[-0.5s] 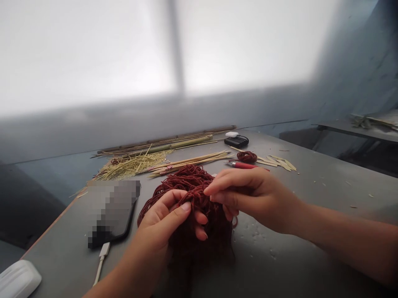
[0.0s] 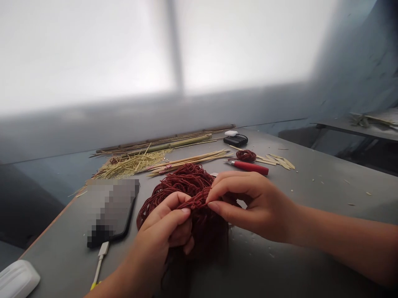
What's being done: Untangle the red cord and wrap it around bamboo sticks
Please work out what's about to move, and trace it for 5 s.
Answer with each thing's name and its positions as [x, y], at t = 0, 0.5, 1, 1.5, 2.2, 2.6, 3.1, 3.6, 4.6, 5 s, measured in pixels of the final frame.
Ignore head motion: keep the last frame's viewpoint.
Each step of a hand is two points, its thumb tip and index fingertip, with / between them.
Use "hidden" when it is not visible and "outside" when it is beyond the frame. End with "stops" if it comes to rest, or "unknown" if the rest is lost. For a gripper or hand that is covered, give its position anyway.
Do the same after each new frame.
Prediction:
tangled dark red cord bundle: [185, 207] [185, 208] [183, 207] [182, 207] [179, 211] [182, 210] [185, 206] [187, 209] [194, 214] [200, 217]
left hand: [196, 209]/[192, 209] [195, 201]/[181, 214] [205, 210]/[196, 224] [212, 227]/[212, 255] [190, 216]/[192, 239] [175, 197]/[178, 213] [162, 185]/[165, 203] [163, 181]/[158, 202] [149, 172]/[158, 198] [182, 193]/[183, 198]
right hand: [212, 204]/[209, 210] [217, 208]/[223, 214] [215, 211]/[214, 215] [217, 213]/[210, 221] [227, 229]/[224, 240] [227, 210]/[226, 219] [221, 195]/[220, 199] [251, 138]/[251, 138] [270, 105]/[282, 109] [232, 160]/[230, 162]

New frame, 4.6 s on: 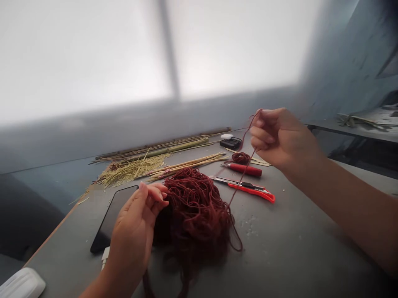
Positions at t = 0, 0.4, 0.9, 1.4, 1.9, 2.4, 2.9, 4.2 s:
tangled dark red cord bundle: [192, 215] [196, 216] [189, 220] [196, 220] [194, 225] [200, 213] [204, 213] [181, 213]
left hand: [150, 178]/[159, 202] [179, 196]/[181, 200] [225, 234]/[226, 232] [198, 211]/[198, 220] [149, 135]/[144, 140] [143, 140]/[140, 135] [282, 233]/[265, 215] [211, 217]/[217, 234]
right hand: [254, 115]/[264, 119] [222, 165]/[221, 167] [220, 199]/[217, 202] [224, 145]/[224, 149] [221, 161]/[219, 157] [227, 167]/[220, 161] [250, 149]/[259, 147] [205, 188]/[219, 192]

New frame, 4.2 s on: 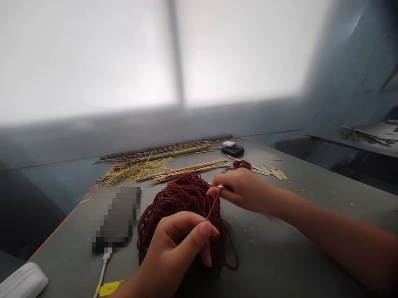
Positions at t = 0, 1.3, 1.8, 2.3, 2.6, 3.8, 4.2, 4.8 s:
left hand: [213, 222]/[217, 239] [218, 222]/[214, 245] [221, 233]/[219, 239] [218, 232]/[211, 206] [217, 229]/[206, 204] [215, 229]/[209, 213] [211, 225]/[202, 208] [214, 228]/[208, 213]
right hand: [207, 194]/[220, 199] [222, 238]/[207, 186] [250, 127]/[235, 142] [213, 185]/[208, 163] [249, 140]/[225, 141] [247, 132]/[230, 138] [225, 202]/[202, 168] [222, 165]/[217, 160]

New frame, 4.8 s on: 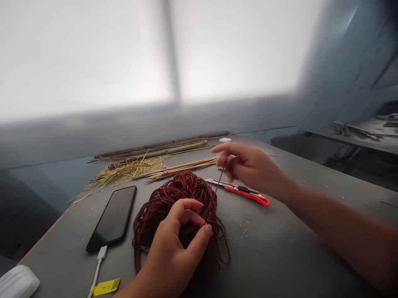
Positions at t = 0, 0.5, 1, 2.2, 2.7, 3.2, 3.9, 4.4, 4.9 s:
tangled dark red cord bundle: [178, 214] [178, 213] [178, 217] [182, 222] [182, 223] [181, 224] [181, 225] [188, 224] [189, 225]
left hand: [208, 223]/[203, 209] [201, 217]/[197, 205] [199, 215]/[196, 207] [201, 219]/[200, 213] [201, 219]/[199, 211] [199, 216]/[196, 211] [197, 215]/[195, 219] [204, 219]/[198, 228] [203, 223]/[195, 231]
right hand: [216, 160]/[211, 155] [224, 207]/[194, 185] [228, 170]/[208, 146] [254, 109]/[258, 120] [220, 185]/[199, 162] [228, 215]/[194, 168] [235, 219]/[194, 173] [231, 142]/[218, 137] [221, 177]/[207, 143]

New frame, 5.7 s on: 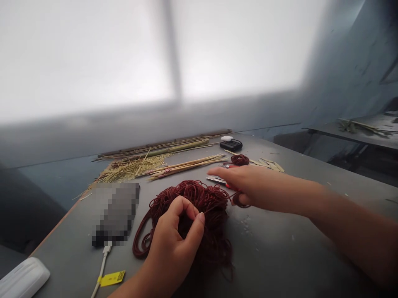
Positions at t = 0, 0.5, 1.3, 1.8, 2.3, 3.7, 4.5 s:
tangled dark red cord bundle: [190, 219] [193, 219] [194, 219] [196, 218] [195, 217] [198, 215] [206, 215]
left hand: [199, 214]/[193, 225] [200, 214]/[197, 224] [200, 215]/[198, 221] [199, 214]/[198, 220] [196, 213]/[195, 217] [193, 214]/[194, 218] [191, 206]/[190, 206]
right hand: [239, 194]/[211, 178] [235, 145]/[221, 138] [231, 145]/[218, 134] [224, 171]/[207, 162] [227, 195]/[204, 168] [219, 203]/[207, 192] [236, 132]/[237, 124]

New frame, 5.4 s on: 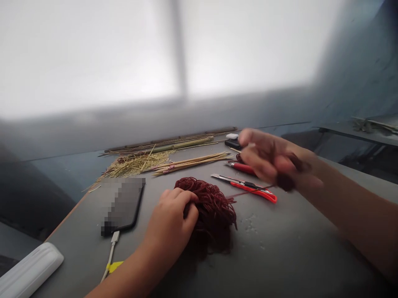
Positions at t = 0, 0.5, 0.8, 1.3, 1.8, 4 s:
tangled dark red cord bundle: [205, 212] [212, 217] [210, 215] [210, 214] [195, 208] [191, 198]
left hand: [191, 204]/[198, 205] [201, 212]/[204, 195] [203, 210]/[205, 200] [203, 207]/[208, 205] [187, 197]/[191, 199] [190, 195]/[211, 195]
right hand: [261, 158]/[239, 146] [224, 155]/[223, 152] [227, 154]/[221, 153] [279, 113]/[254, 131] unknown

